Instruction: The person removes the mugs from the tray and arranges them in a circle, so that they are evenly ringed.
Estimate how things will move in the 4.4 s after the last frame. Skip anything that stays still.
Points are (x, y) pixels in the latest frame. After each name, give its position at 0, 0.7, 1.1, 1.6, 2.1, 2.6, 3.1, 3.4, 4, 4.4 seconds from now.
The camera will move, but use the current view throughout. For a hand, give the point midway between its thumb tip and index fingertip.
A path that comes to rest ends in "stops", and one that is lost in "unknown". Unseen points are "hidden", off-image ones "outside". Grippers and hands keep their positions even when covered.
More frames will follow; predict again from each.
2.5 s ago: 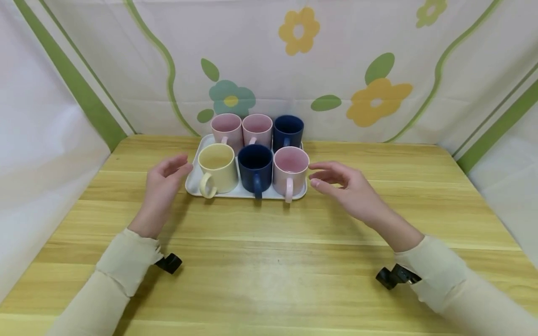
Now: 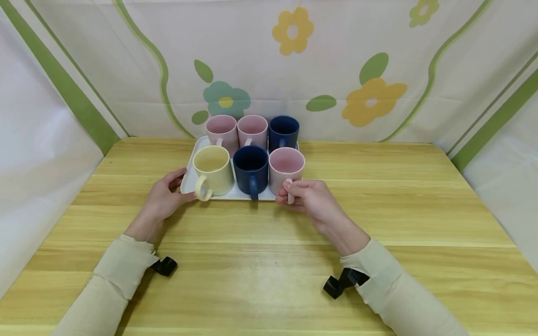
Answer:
pink mug: (287, 172) (290, 170) (300, 159) (319, 145) (339, 141) (347, 141) (350, 144) (351, 146) (353, 146) (353, 142)
right hand: (281, 191) (290, 181) (303, 170) (321, 157) (338, 151) (346, 150) (350, 151) (352, 152) (352, 155) (351, 150)

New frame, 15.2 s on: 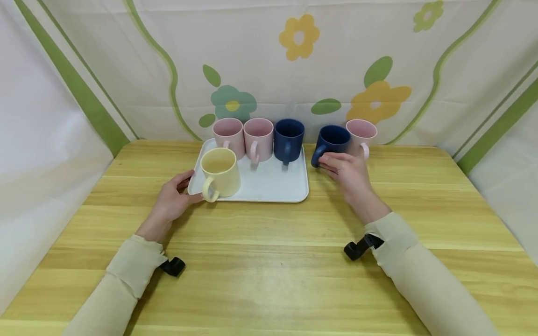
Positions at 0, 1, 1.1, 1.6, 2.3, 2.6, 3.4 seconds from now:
right hand: (323, 155) (252, 170) (243, 174) (225, 182) (209, 190) (206, 190) (195, 193)

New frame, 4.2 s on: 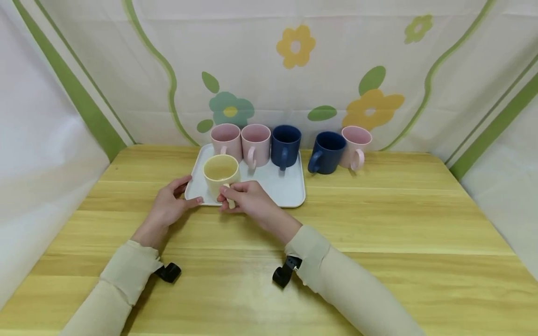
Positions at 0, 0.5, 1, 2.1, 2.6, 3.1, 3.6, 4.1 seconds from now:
pale yellow mug: (222, 176) (225, 178) (242, 176) (309, 175) (346, 174) (372, 176) (384, 174) (385, 169)
right hand: (216, 195) (226, 193) (248, 191) (333, 192) (374, 190) (402, 193) (411, 190) (412, 182)

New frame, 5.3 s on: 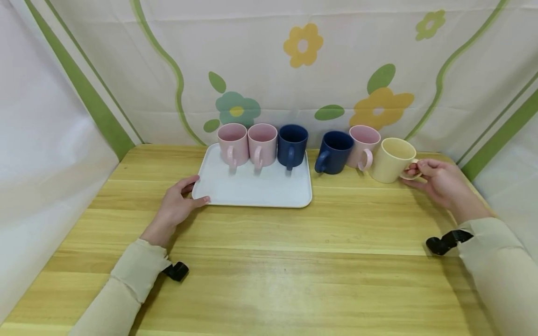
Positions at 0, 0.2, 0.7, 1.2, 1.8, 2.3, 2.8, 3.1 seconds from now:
right hand: (418, 165) (417, 163) (416, 159) (425, 152) (417, 136) (355, 144) (316, 151) (304, 155)

